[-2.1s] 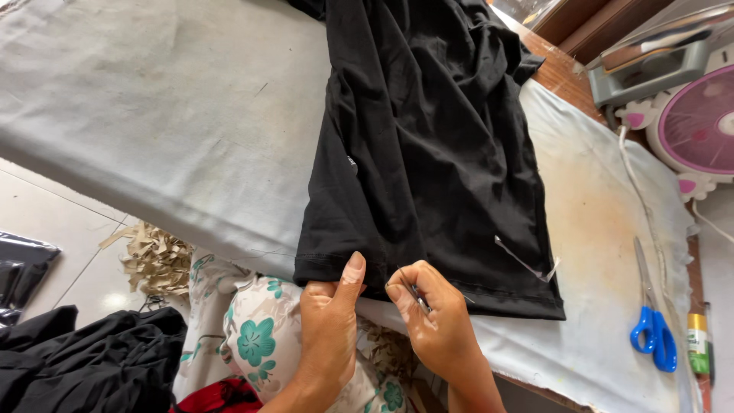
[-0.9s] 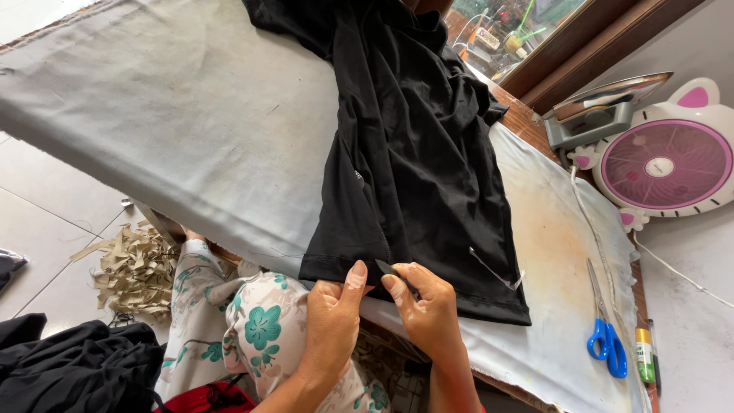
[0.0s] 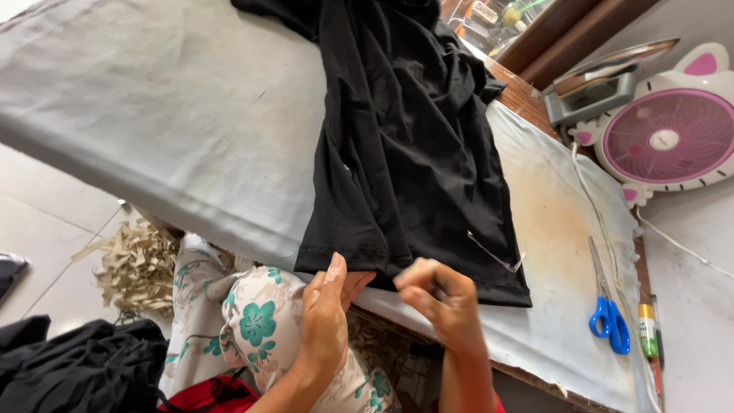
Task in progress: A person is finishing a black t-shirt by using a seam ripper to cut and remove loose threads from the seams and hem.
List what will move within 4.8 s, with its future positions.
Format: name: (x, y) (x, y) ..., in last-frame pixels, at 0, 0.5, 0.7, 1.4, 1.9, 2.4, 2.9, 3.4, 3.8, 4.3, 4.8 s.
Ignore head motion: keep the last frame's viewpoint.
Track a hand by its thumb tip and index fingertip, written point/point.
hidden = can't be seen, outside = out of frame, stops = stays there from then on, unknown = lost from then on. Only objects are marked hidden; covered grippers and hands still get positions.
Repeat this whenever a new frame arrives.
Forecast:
small thread snips: (438, 291) (425, 304) (425, 281) (388, 372) (322, 342) (359, 265) (357, 271) (353, 272) (351, 273) (355, 270) (358, 322)
left hand: (338, 265)/(364, 277) (320, 260)/(342, 245) (307, 256)/(332, 235) (264, 256)/(285, 248) (263, 263)/(291, 254) (297, 270)/(306, 267) (305, 271)/(310, 283) (300, 267)/(299, 282) (304, 270)/(309, 280) (310, 272)/(314, 282) (303, 272)/(309, 275)
right hand: (401, 300)/(409, 298) (409, 314)/(418, 338) (384, 300)/(395, 296) (369, 383)/(376, 378) (304, 344)/(309, 340) (334, 276)/(354, 299) (338, 271)/(332, 279) (345, 285)/(354, 277) (340, 279)/(346, 278) (329, 285)/(339, 265) (332, 347)/(343, 330)

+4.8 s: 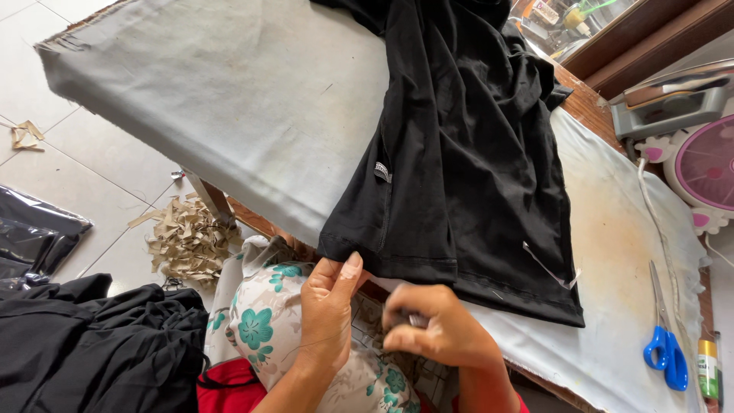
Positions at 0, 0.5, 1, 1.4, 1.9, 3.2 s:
black t-shirt: (468, 149) (468, 146) (469, 155) (477, 157) (490, 152) (484, 148)
small thread snips: (411, 319) (416, 305) (465, 288) (435, 285) (493, 252) (430, 274)
left hand: (357, 263)/(362, 267) (367, 281)/(375, 286) (133, 309)/(112, 285) (257, 265)/(270, 240) (419, 276)/(415, 265) (397, 243)/(396, 248)
right hand: (384, 340)/(394, 324) (387, 316)/(385, 294) (450, 290)/(432, 281) (421, 292)/(420, 269) (474, 246)/(469, 244) (412, 274)/(411, 257)

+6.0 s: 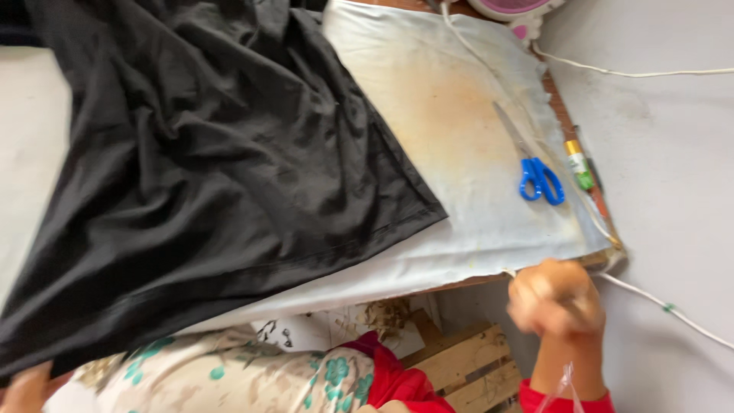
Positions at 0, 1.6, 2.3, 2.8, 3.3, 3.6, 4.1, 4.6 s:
black t-shirt: (218, 138) outside (193, 98) (203, 105) (224, 93) (191, 98) (184, 80) (124, 125)
small thread snips: hidden outside (488, 137) (497, 148) stops
blue-handled scissors: (530, 161) (530, 161) (530, 161) (530, 163) (501, 155) (474, 147) (409, 139) (374, 228)
left hand: (57, 350)/(24, 354) outside (19, 276)/(9, 240) outside (6, 295)/outside outside outside outside
right hand: (530, 311)/(530, 325) outside (475, 154)/(482, 144) (545, 182)/(541, 166) unknown

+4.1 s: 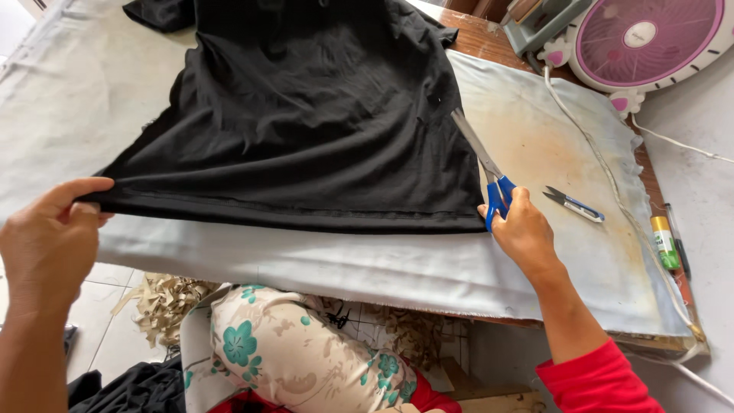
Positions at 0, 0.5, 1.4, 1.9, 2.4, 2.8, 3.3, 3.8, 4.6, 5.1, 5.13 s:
black t-shirt: (321, 92) (269, 116) (261, 139) (265, 150) (259, 147) (256, 142) (260, 145) (258, 142) (253, 133) (262, 121) (260, 121)
blue-handled scissors: (493, 177) (437, 244) (433, 261) (436, 250) (440, 255) (422, 254) (424, 255) (412, 253) (391, 245) (364, 243) (363, 243)
left hand: (86, 216)/(112, 193) (8, 228)/outside (340, 294)/(331, 276) (358, 275)/(366, 283) (362, 275)/(366, 288) (371, 283)/(364, 275) (357, 276)/(349, 251) (355, 275)/(349, 258) (318, 255)/(315, 236) (322, 263)/(313, 236) (322, 264)/(313, 237)
right hand: (484, 212)/(512, 209) (441, 288)/(450, 285) (466, 313)/(488, 296) (474, 290)/(503, 273) (492, 279)/(514, 276) (460, 289)/(484, 275) (474, 277)/(497, 274) (468, 273)/(490, 272) (441, 286)/(462, 261) (418, 289)/(441, 263) (419, 288)/(441, 263)

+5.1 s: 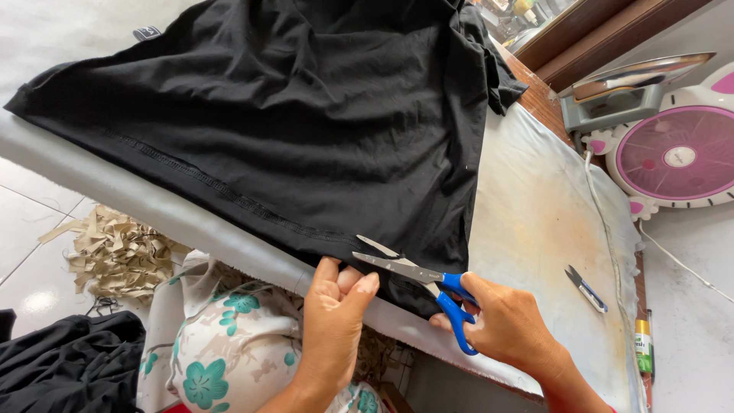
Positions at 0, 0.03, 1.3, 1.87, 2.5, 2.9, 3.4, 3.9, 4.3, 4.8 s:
black t-shirt: (333, 103) (331, 103) (338, 97) (330, 98) (327, 98) (323, 96) (319, 93) (321, 94) (341, 86) (321, 86)
blue-handled scissors: (436, 280) (436, 280) (412, 263) (405, 257) (395, 247) (401, 247) (395, 244) (380, 236) (374, 230) (373, 226)
left hand: (376, 283)/(369, 249) (377, 284)/(369, 251) (357, 276)/(346, 263) (335, 265)/(327, 248) (336, 268)/(322, 266) (324, 253)/(312, 238) (318, 258)/(295, 211) (316, 260)/(304, 223) (312, 234)/(280, 205) (288, 225)/(276, 198)
right hand: (438, 329)/(468, 310) (439, 328)/(468, 309) (421, 313)/(457, 297) (412, 306)/(449, 289) (405, 289)/(437, 278) (409, 291)/(442, 278) (407, 283)/(436, 277) (391, 278)/(427, 271) (378, 286)/(413, 267) (381, 269)/(414, 259)

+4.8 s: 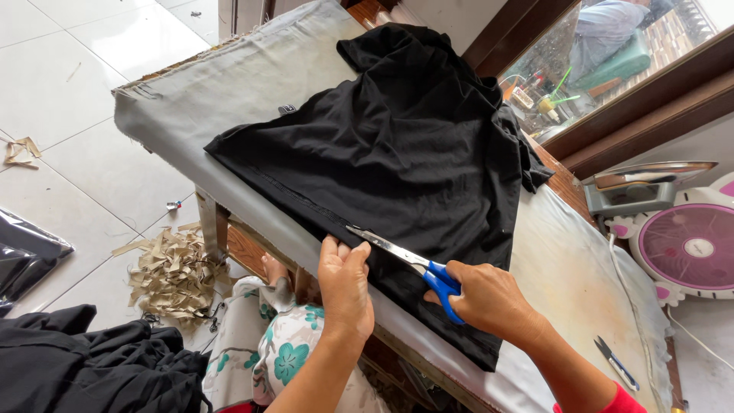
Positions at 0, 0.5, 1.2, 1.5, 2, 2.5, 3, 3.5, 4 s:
black t-shirt: (407, 155) (404, 155) (400, 154) (400, 152) (403, 168) (406, 173) (411, 183) (462, 205) (457, 197)
blue-handled scissors: (424, 266) (410, 251) (404, 244) (392, 239) (485, 247) (575, 319) stops
thin black fabric strip: hidden hidden hidden hidden (389, 261) (389, 261) outside hidden hidden
left hand: (367, 251)/(359, 231) (364, 259)/(344, 267) (357, 246)/(322, 216) (354, 248)/(317, 219) (338, 253)/(316, 230) (353, 251)/(342, 255) (342, 232)/(334, 226) (444, 347)/(467, 343) (372, 291)/(353, 259)
right hand: (429, 303)/(457, 298) (418, 286)/(445, 283) (435, 279)/(438, 276) (399, 281)/(429, 271) (472, 284)/(479, 281) (436, 306)/(437, 288) outside (536, 355)/(526, 345) (492, 287)/(493, 265)

